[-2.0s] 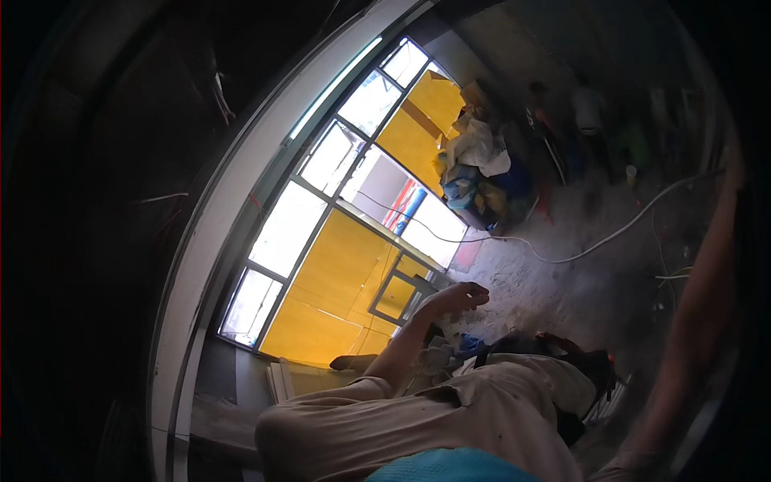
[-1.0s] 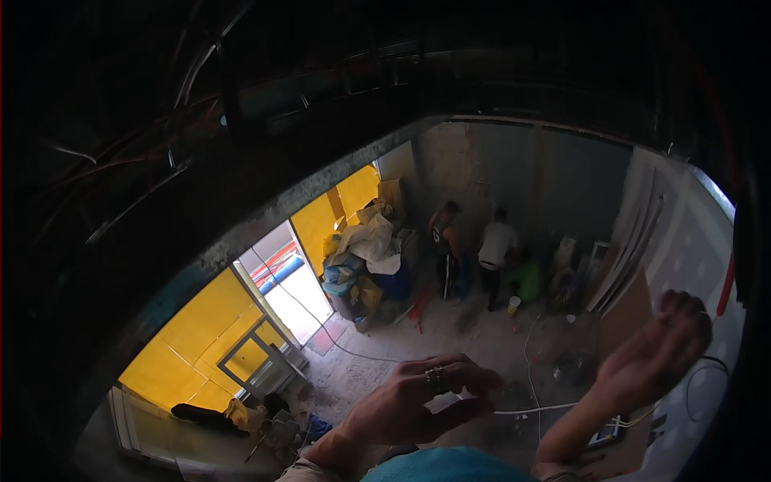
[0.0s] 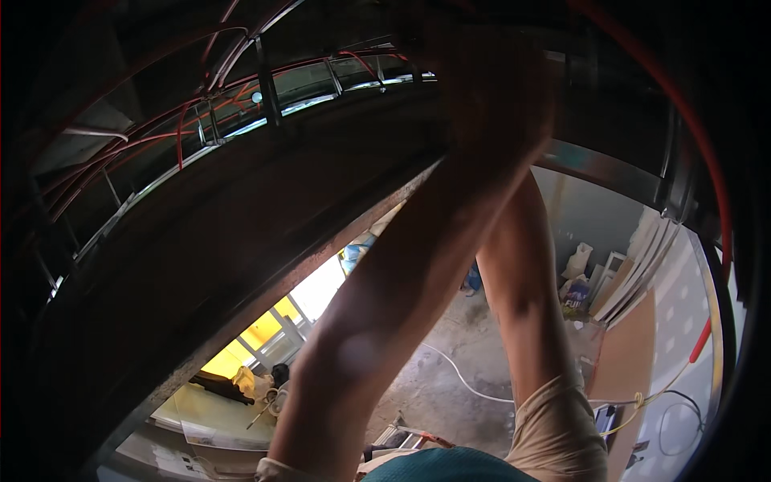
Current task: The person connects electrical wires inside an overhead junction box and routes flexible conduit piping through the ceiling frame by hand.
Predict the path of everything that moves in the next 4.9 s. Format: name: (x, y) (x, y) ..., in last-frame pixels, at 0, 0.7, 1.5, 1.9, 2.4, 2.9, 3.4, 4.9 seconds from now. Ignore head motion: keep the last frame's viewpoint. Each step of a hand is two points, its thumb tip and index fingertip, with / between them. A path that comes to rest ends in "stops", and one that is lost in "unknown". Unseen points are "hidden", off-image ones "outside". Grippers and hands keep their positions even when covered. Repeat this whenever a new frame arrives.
left hand: (507, 69)/(498, 50) outside outside/(377, 2) outside outside outside outside (375, 6)/outside
right hand: (406, 42)/(400, 40) outside (418, 6)/outside (403, 6)/outside (394, 6)/outside (389, 6)/(382, 1) (376, 10)/(371, 1) (390, 9)/outside

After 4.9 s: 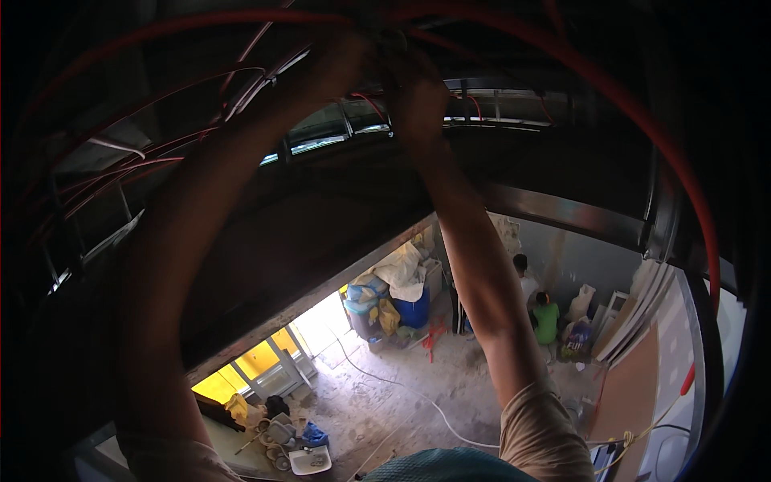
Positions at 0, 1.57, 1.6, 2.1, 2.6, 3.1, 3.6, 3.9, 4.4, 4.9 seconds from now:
left hand: (375, 61)/(379, 53) (378, 70)/(388, 58) (378, 70)/(390, 59) (376, 59)/(380, 53) (370, 63)/(375, 56) (372, 62)/(379, 54) (382, 60)/(391, 53) (380, 70)/(387, 63) (392, 51)/(391, 43) (376, 52)/(378, 45)
right hand: (387, 65)/(381, 54) (395, 68)/(396, 57) (394, 67)/(396, 56) (400, 78)/(401, 66) (391, 65)/(380, 65) (391, 67)/(384, 62) (386, 73)/(376, 71) (383, 81)/(374, 78) (395, 76)/(376, 67) (379, 60)/(368, 52)

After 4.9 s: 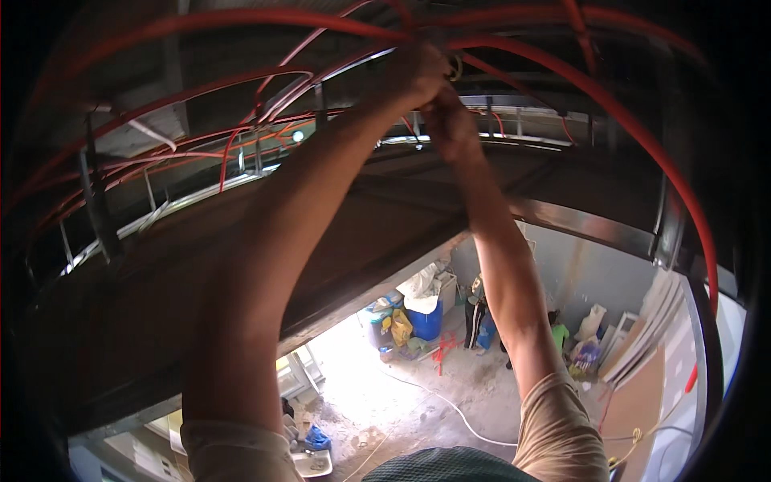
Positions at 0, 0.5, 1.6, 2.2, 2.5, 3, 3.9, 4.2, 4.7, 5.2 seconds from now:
left hand: (440, 75)/(441, 68) (441, 79)/(444, 65) (446, 73)/(441, 75) (459, 85)/(455, 82) (457, 77)/(457, 73) (458, 73)/(456, 68) (446, 69)/(442, 68) (443, 76)/(436, 72) (449, 70)/(446, 67) (440, 78)/(443, 73)
right hand: (443, 82)/(433, 74) (445, 86)/(445, 84) (456, 98)/(445, 85) (462, 91)/(447, 80) (460, 88)/(442, 76) (460, 88)/(441, 75) (452, 87)/(440, 77) (452, 90)/(444, 79) (446, 90)/(437, 79) (453, 85)/(436, 72)

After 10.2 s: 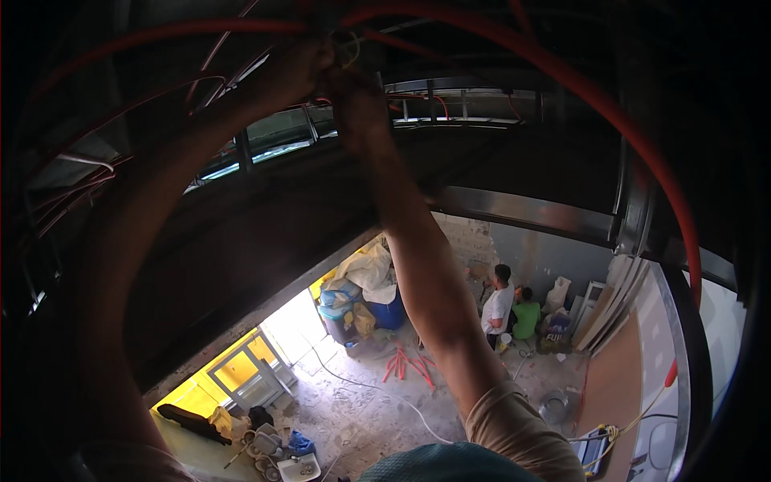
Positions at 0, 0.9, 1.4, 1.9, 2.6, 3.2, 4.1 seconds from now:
left hand: (330, 58)/(328, 53) (324, 59)/(327, 50) (322, 68)/(320, 61) (316, 56)/(314, 54) (319, 60)/(324, 50) (311, 64)/(306, 66) (328, 53)/(332, 51)
right hand: (333, 73)/(327, 67) (338, 70)/(333, 62) (350, 64)/(343, 57) (349, 69)/(356, 56) (349, 62)/(340, 53) (329, 54)/(337, 50) (353, 66)/(346, 63)

